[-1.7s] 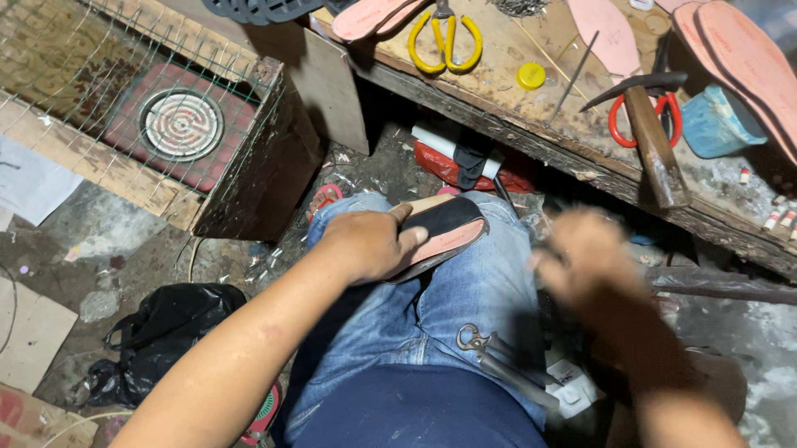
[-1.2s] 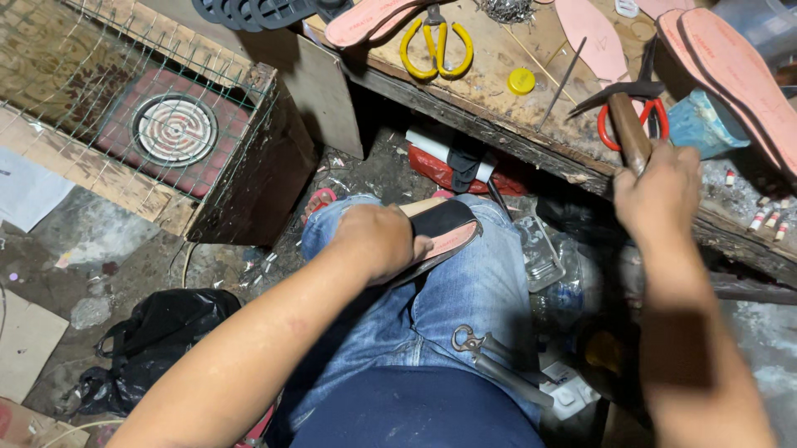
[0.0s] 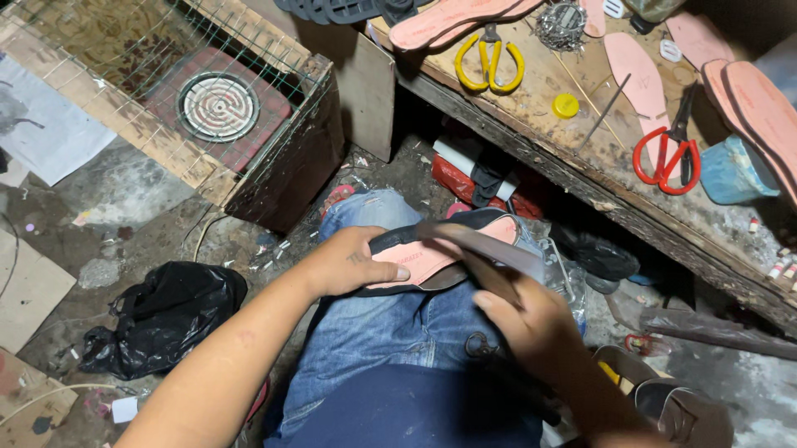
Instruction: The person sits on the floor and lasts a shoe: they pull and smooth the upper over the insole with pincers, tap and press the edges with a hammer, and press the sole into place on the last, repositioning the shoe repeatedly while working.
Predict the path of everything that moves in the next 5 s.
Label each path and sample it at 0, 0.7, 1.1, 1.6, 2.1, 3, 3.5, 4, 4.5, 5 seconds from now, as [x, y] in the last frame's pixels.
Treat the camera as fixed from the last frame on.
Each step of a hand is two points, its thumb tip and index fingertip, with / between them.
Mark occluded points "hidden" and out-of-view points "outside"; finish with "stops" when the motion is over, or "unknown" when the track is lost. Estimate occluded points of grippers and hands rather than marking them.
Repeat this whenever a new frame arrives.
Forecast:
black shoe with pink insole on a wooden last: [423, 256] [427, 253] [429, 234] [422, 219] [396, 195] [433, 246] [435, 238] [437, 239] [437, 243] [439, 248]
wooden-handled hammer: [488, 268] [492, 263] [453, 254] [577, 168] [647, 145] [658, 170] stops
metal lasting pincers: [481, 347] [481, 347] [481, 347] [481, 347] [481, 347] [481, 347] [500, 353] [420, 286] [419, 287] [421, 302]
left hand: [403, 277]/[404, 259] [401, 277]/[401, 237] [397, 266]/[398, 218] [385, 256]/[381, 214] [374, 237]/[373, 213] [395, 262]/[395, 226] [380, 267]/[384, 229] [384, 273]/[392, 239] [384, 280]/[392, 246] [383, 286]/[392, 251]
right hand: [479, 296]/[489, 276] [476, 296]/[484, 265] [472, 288]/[481, 243] [565, 207]/[578, 156] [595, 185]/[623, 154] [478, 261]/[483, 233] [484, 362]/[503, 343] [417, 304]/[422, 274] [417, 305]/[428, 287] [423, 319]/[433, 312]

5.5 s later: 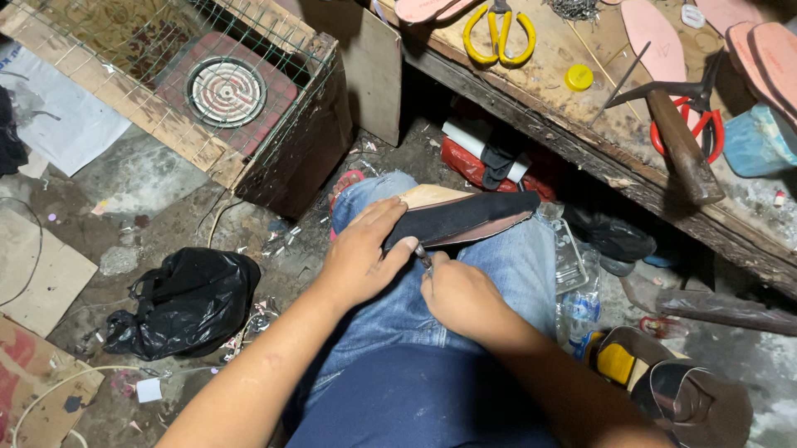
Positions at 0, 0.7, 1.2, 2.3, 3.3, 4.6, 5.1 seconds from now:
black shoe with pink insole on a wooden last: [452, 215] [456, 216] [459, 219] [462, 223] [466, 218] stops
metal lasting pincers: [423, 258] [449, 252] [444, 257] [460, 261] [467, 253] [486, 243] [488, 245]
left hand: [406, 247]/[402, 206] [417, 246]/[410, 203] [420, 244]/[417, 202] [432, 249]/[431, 203] [448, 242]/[440, 197] [458, 241]/[455, 194] [456, 236]/[454, 191]
right hand: [425, 277]/[439, 276] [451, 274]/[467, 263] [450, 282]/[463, 276] [470, 286]/[481, 282] [475, 282]/[488, 276] [497, 272]/[503, 259] [489, 257]/[498, 245]

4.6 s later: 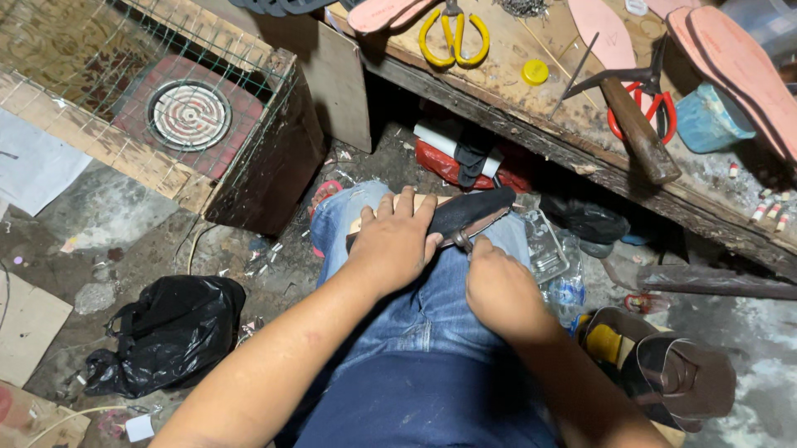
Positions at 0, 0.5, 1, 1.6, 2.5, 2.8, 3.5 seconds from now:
metal lasting pincers: [463, 241] [466, 244] [465, 237] [461, 242] [482, 243] stops
left hand: [436, 242]/[428, 197] [434, 237]/[427, 193] [435, 236]/[453, 189] [443, 233]/[448, 186] [448, 238]/[456, 188] [455, 230]/[461, 187] [455, 241]/[461, 195]
right hand: [478, 268]/[483, 255] [469, 255]/[476, 242] [471, 260]/[481, 243] [476, 267]/[482, 253] [477, 245]/[487, 233] [478, 260]/[482, 243] [483, 259]/[488, 242]

